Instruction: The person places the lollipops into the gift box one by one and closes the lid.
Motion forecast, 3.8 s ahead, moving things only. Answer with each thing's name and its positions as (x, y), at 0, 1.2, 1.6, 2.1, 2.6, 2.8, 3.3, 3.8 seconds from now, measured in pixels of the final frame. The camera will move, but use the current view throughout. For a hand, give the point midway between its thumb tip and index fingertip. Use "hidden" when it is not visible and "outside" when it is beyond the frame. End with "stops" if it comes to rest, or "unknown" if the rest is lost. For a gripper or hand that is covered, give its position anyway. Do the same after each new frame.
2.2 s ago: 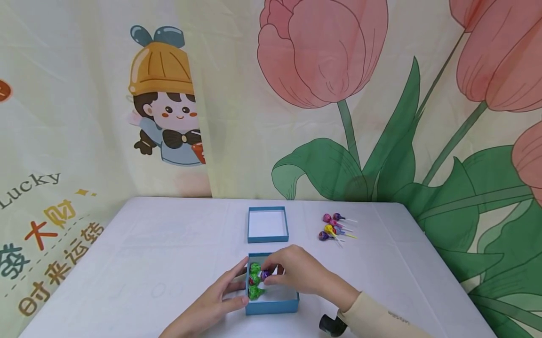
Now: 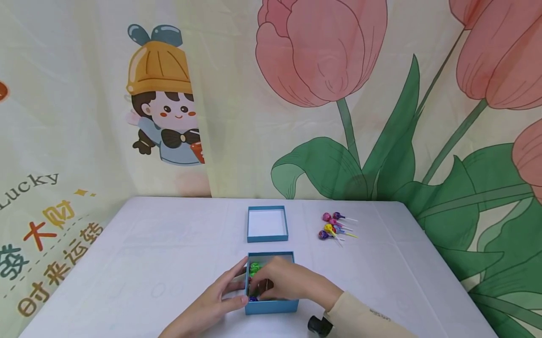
right hand: (242, 292) (301, 230) (307, 231) (308, 235) (308, 237) (309, 238) (309, 239) (303, 239)

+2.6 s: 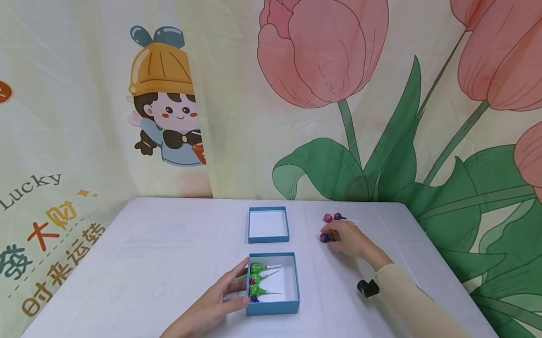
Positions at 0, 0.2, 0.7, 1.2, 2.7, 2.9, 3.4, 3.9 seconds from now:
purple lollipop: (324, 238) (325, 239) (325, 241) (318, 240) (271, 257) (269, 260) (265, 266) (266, 269)
right hand: (309, 237) (310, 238) (310, 240) (304, 240) (257, 255) (255, 257) (251, 262) (251, 265)

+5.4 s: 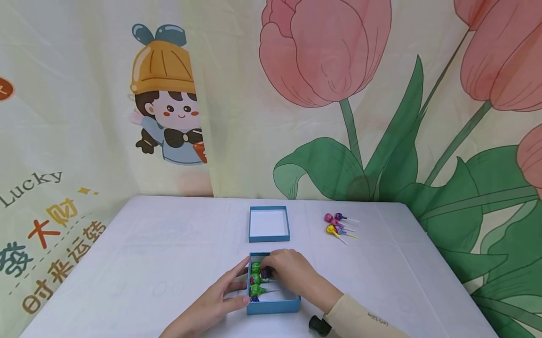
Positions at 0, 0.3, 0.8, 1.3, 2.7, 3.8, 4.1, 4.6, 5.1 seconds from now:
yellow lollipop: (330, 229) (330, 229) (330, 229) (330, 229) (330, 230) (328, 235) (327, 236) (328, 236) (324, 239)
right hand: (252, 267) (253, 267) (257, 262) (273, 244) (315, 231) (314, 235) (314, 236) (314, 236) (309, 239)

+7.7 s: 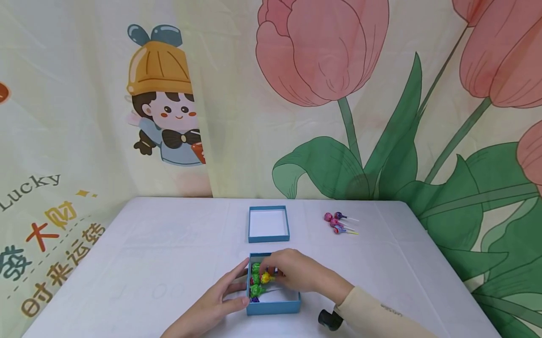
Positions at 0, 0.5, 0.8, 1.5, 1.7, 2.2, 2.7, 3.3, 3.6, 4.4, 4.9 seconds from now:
right hand: (252, 275) (252, 277) (252, 278) (252, 280) (252, 281) (256, 277) (276, 251) (309, 228) (319, 227) (323, 229) (324, 231)

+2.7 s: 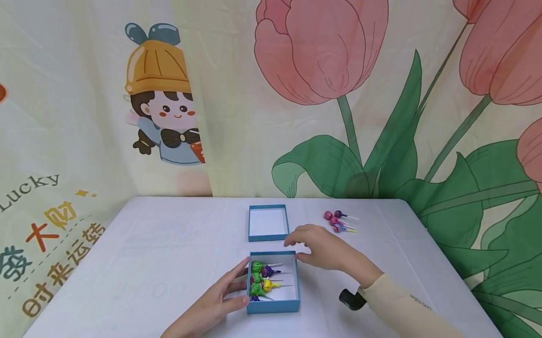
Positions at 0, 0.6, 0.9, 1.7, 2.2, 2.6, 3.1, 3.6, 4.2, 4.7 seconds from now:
blue and pink lollipop: (337, 228) (337, 228) (337, 228) (338, 228) (338, 230) (339, 231) (330, 235) (305, 244) (275, 264) (266, 277)
right hand: (275, 250) (309, 227) (318, 226) (323, 228) (324, 230) (324, 231) (316, 235) (292, 244) (263, 262) (253, 275)

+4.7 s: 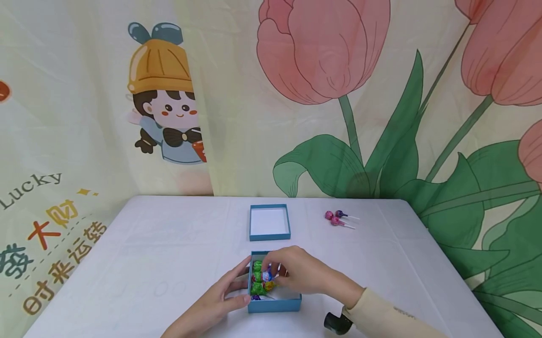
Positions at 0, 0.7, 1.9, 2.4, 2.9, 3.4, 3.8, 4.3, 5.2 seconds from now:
blue and pink lollipop: (268, 276) (266, 292) stops
right hand: (254, 274) (254, 288) (254, 292) (254, 291) (260, 279) (282, 252) (306, 228) (317, 221) (320, 223)

